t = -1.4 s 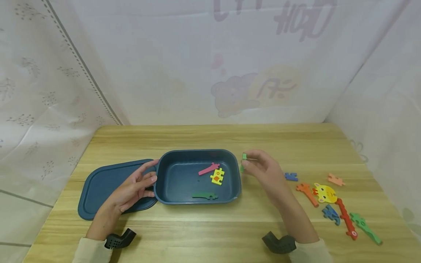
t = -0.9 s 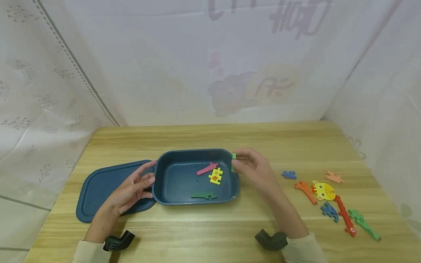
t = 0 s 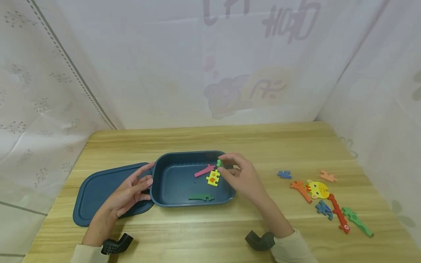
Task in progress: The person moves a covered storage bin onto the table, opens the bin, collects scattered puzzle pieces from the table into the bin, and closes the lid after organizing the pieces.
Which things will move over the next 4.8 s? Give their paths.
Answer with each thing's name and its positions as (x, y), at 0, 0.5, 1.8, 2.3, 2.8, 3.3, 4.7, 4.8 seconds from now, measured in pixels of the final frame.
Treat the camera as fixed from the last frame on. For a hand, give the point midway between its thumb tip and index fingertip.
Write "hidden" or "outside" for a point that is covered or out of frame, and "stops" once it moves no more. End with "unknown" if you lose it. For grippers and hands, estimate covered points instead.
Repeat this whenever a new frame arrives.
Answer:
small green puzzle piece: (220, 164) (219, 167) (207, 189) stops
right hand: (226, 165) (222, 166) (231, 165) (239, 169) (245, 176) (256, 179) (278, 183) (280, 183)

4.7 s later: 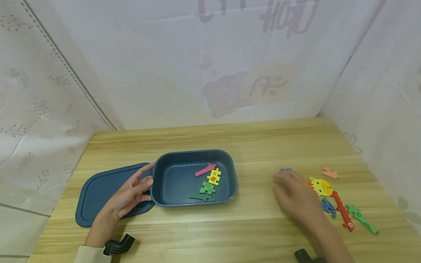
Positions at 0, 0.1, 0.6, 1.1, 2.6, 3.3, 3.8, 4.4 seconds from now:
long orange puzzle piece: hidden hidden hidden hidden (296, 179) (290, 171) (283, 172) (278, 175)
right hand: (280, 182) (282, 181) (291, 183) (298, 183) (302, 179) (296, 172) (290, 168) (285, 168)

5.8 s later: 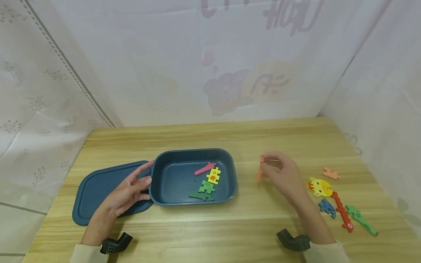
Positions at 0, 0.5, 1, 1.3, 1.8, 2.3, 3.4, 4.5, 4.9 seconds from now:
long orange puzzle piece: (261, 169) (255, 163) (247, 165) (240, 167) (231, 168) (222, 173) (213, 180) stops
right hand: (269, 161) (262, 156) (254, 159) (247, 160) (238, 161) (227, 167) (220, 173) (240, 165) (246, 166)

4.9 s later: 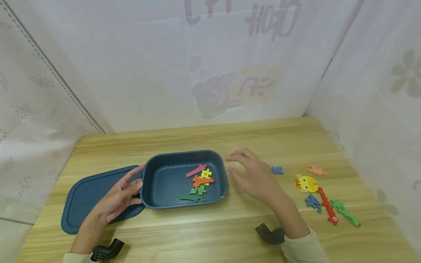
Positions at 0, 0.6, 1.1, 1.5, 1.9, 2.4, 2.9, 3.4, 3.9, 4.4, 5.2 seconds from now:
small blue puzzle piece: (277, 170) (277, 170) (277, 170) (277, 170) (277, 170) (277, 170) (277, 170) (274, 173) (275, 174) (276, 172) (270, 164)
right hand: (235, 166) (237, 166) (244, 163) (253, 163) (258, 165) (268, 168) (273, 171) (279, 175) (279, 177) (281, 174) (276, 166)

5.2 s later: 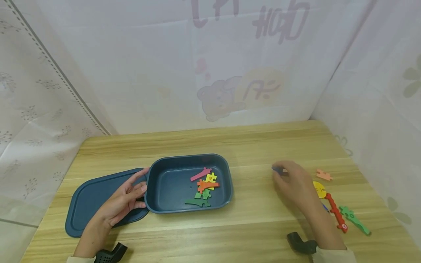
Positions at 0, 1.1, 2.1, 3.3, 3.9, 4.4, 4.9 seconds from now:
small blue puzzle piece: (278, 169) (259, 166) (249, 167) (233, 168) (218, 173) (210, 180) (209, 185)
right hand: (282, 171) (265, 166) (255, 165) (239, 168) (225, 177) (216, 185) (213, 188)

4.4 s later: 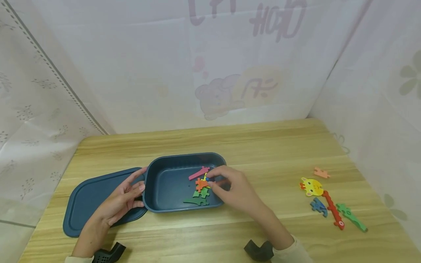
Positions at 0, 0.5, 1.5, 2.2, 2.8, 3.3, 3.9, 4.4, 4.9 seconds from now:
small blue puzzle piece: (209, 179) (207, 184) (215, 196) stops
right hand: (214, 183) (211, 187) (215, 189) (225, 183) (242, 179) (256, 177) (268, 177) (280, 177) (294, 180)

